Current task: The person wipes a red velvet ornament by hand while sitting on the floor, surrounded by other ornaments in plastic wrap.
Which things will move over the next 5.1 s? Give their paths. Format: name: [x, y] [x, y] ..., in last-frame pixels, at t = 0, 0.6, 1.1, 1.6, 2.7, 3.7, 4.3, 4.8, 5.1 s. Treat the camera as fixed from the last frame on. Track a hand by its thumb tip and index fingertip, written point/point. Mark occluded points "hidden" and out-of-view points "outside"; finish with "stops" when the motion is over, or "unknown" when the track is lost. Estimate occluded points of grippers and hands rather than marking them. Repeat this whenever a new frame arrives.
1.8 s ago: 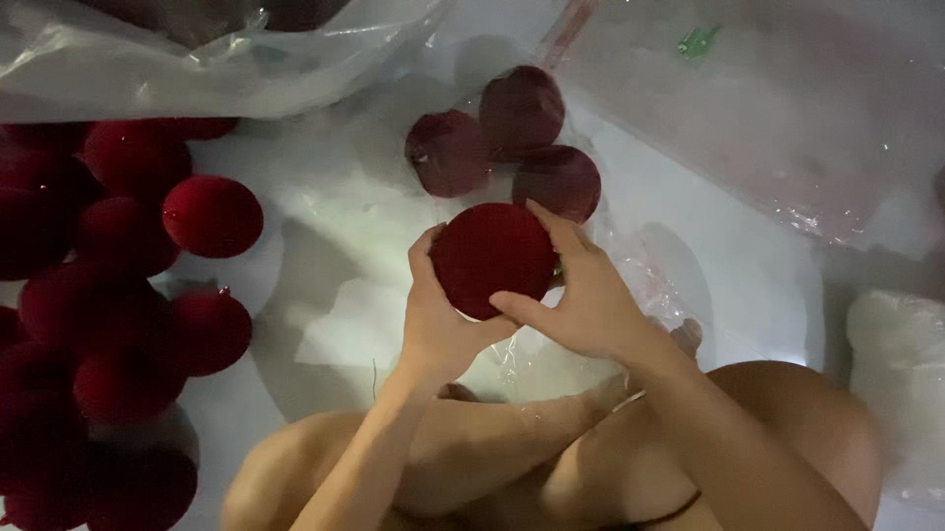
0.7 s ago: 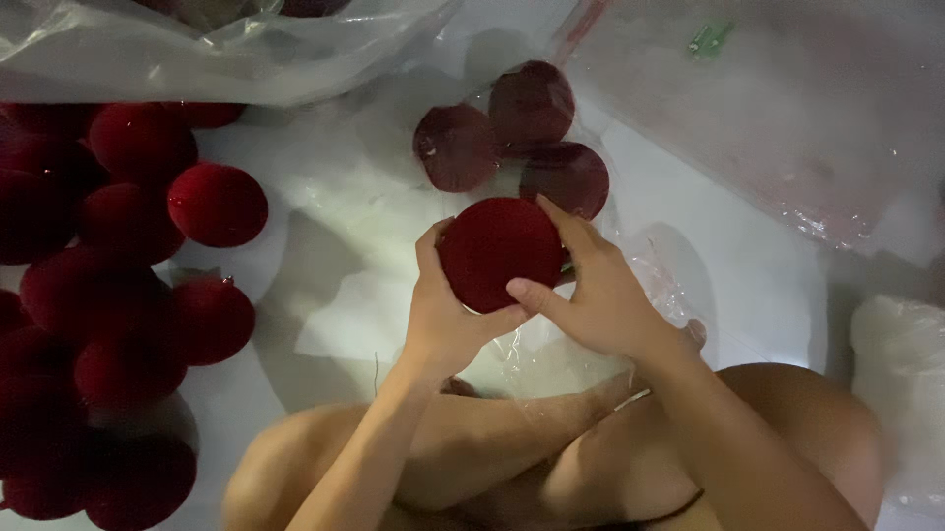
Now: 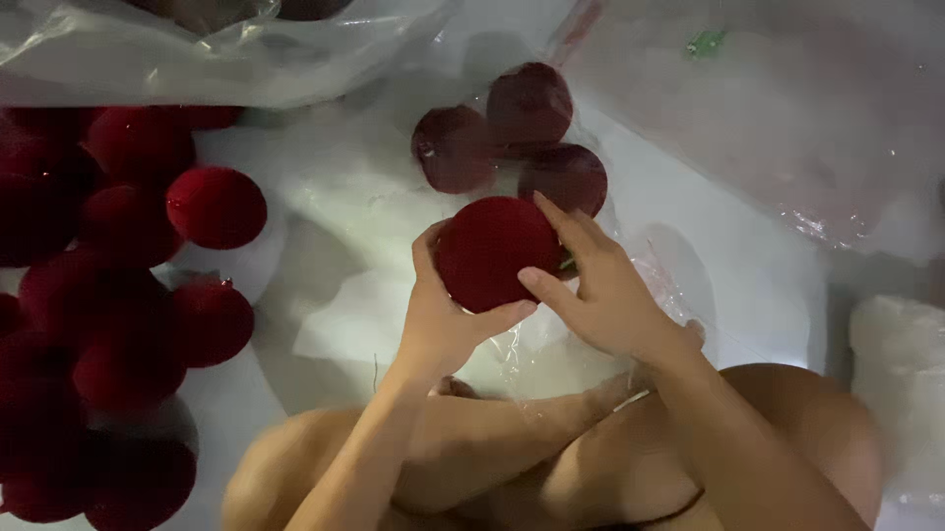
red velvet ball ornament: [498, 255] [495, 253] [498, 251] [497, 251] [492, 246] [512, 263] [490, 299] [495, 277] [517, 281]
left hand: [538, 312]/[452, 227] [534, 304]/[454, 222] [530, 307]/[452, 224] [524, 306]/[449, 228] [512, 293]/[448, 222] [526, 307]/[467, 223] [445, 254]/[472, 235] [557, 357]/[554, 290] [453, 270]/[475, 209]
right hand: [526, 270]/[537, 200] [536, 267]/[536, 194] [538, 261]/[536, 194] [536, 272]/[536, 196] [589, 217]/[592, 227] [538, 249]/[530, 193] [476, 354]/[484, 250] [514, 287]/[562, 186] [502, 345]/[585, 186]

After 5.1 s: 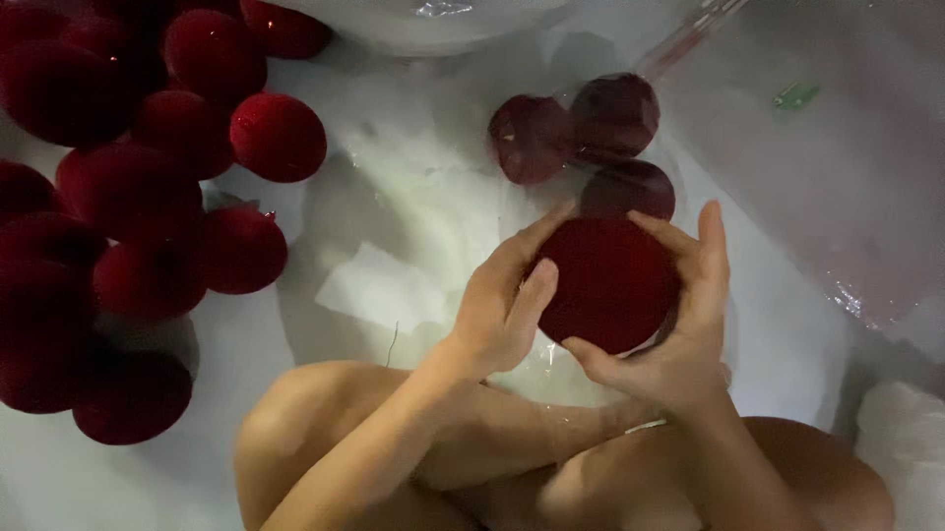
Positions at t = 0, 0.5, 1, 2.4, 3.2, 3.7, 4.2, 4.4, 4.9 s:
red velvet ball ornament: [607, 283] [587, 297] [567, 275] [570, 284] [583, 260] [555, 274] [554, 349] [545, 368] [643, 222]
left hand: [551, 258]/[572, 203] [543, 253]/[560, 244] [503, 238]/[548, 227] [574, 274]/[538, 220] [594, 298]/[534, 199] [511, 247]/[514, 211] [516, 211]/[579, 230] [511, 211]/[577, 220] [457, 217]/[543, 202]
right hand: [567, 343]/[712, 206] [540, 357]/[605, 257] [665, 232]/[653, 192] [581, 318]/[586, 250] [535, 308]/[629, 209] [516, 332]/[572, 210] [565, 446]/[549, 276] [597, 442]/[537, 284] [595, 260]/[707, 174]

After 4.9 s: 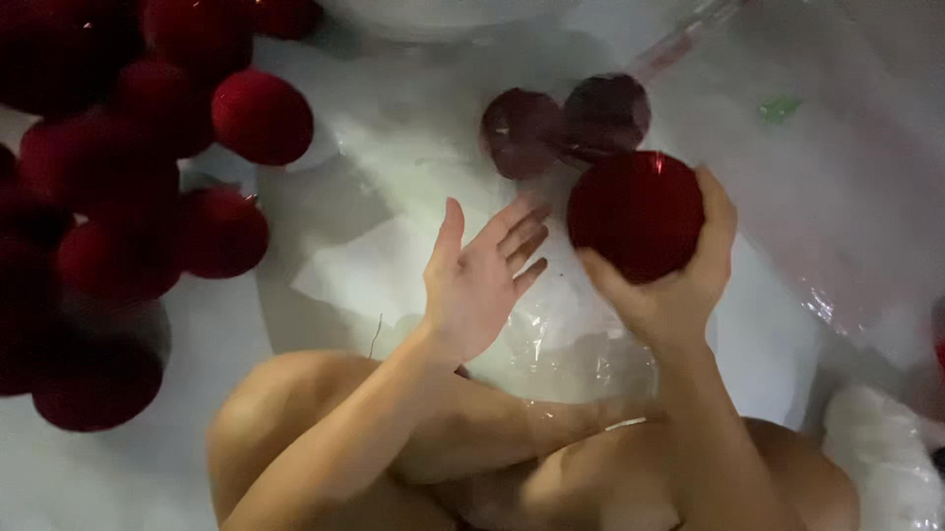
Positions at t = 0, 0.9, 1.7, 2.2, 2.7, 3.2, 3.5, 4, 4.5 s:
red velvet ball ornament: [636, 217] [554, 279] [558, 269] [558, 290] [547, 269] [567, 314] [572, 371] [563, 293] [560, 290]
left hand: [450, 203]/[537, 194] [498, 214]/[539, 241] [515, 208]/[538, 246] [521, 216]/[541, 258] [492, 213]/[531, 237] [528, 241]/[521, 294] [576, 297]/[602, 327] [533, 216]/[536, 262] [536, 218]/[562, 254]
right hand: [587, 254]/[702, 172] [535, 360]/[584, 266] [669, 328]/[648, 233] [624, 284]/[585, 231] [534, 349]/[556, 273] [614, 305]/[582, 258] [604, 241]/[584, 240] [586, 331]/[581, 255] [670, 244]/[661, 193]

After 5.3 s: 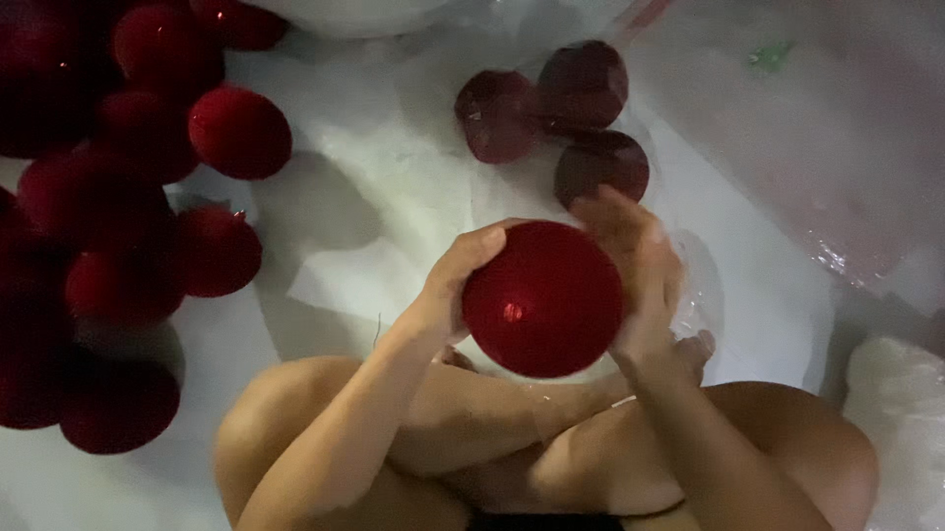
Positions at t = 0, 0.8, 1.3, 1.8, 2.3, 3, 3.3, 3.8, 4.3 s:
red velvet ball ornament: [542, 299] [542, 314] [545, 279] [531, 258] [531, 274] [534, 258] [528, 264] [538, 256] [536, 262]
left hand: [510, 232]/[561, 231] [484, 251]/[548, 219] [506, 225]/[532, 219] [482, 203]/[516, 194] [506, 221]/[531, 199] [514, 246]/[513, 187] [498, 220]/[510, 189] [559, 275]/[525, 192] [494, 215]/[527, 195]
right hand: [648, 248]/[605, 212] [649, 238]/[594, 202] [510, 331]/[546, 244] [629, 226]/[581, 197] [546, 325]/[549, 236] [570, 250]/[558, 205] [531, 282]/[559, 193] [518, 316]/[576, 196] [496, 311]/[565, 202]

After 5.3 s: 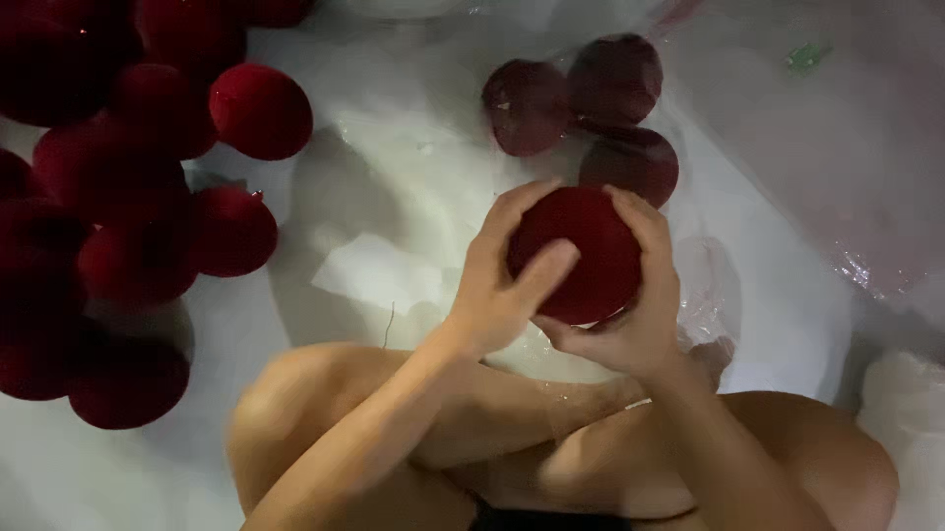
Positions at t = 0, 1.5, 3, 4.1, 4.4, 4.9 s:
red velvet ball ornament: [576, 255] [588, 295] [567, 321] [602, 304] [570, 258] [571, 255]
left hand: [565, 246]/[553, 181] [536, 205]/[590, 200] [559, 219]/[598, 217] [526, 206]/[500, 203] [516, 194]/[550, 210] [552, 209]/[552, 196]
right hand: [531, 314]/[621, 197] [576, 397]/[593, 213] [569, 394]/[542, 255] [613, 396]/[623, 212] [542, 333]/[604, 196] [551, 304]/[610, 194]

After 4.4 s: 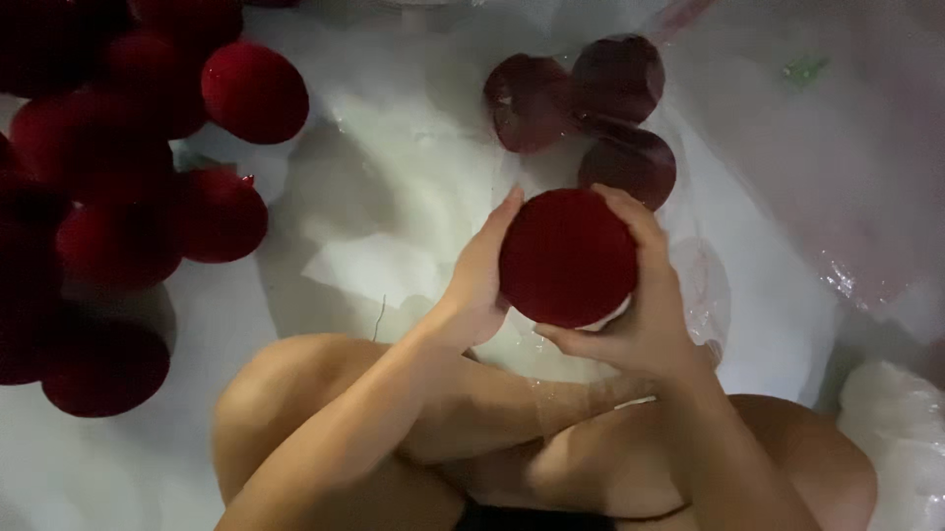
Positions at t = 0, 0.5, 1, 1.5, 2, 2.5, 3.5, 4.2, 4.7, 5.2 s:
red velvet ball ornament: [569, 258] [569, 255] [558, 258] [560, 259] [561, 260] [561, 256] [563, 256] [561, 257] [563, 259] [550, 244]
left hand: [516, 191]/[549, 209] [553, 207]/[552, 195] [564, 223]/[550, 194] [564, 240]/[548, 187] [560, 241]/[548, 185] [556, 231]/[548, 181] [552, 230]/[548, 184] [535, 223]/[546, 183] [533, 216]/[554, 189] [528, 202]/[527, 180]
right hand: [538, 332]/[606, 197] [548, 303]/[611, 195] [623, 262]/[603, 196] [604, 251]/[601, 198] [598, 256]/[599, 196] [594, 260]/[602, 194] [576, 263]/[599, 191] [640, 211]/[601, 196] [538, 301]/[539, 233] [630, 243]/[632, 194]

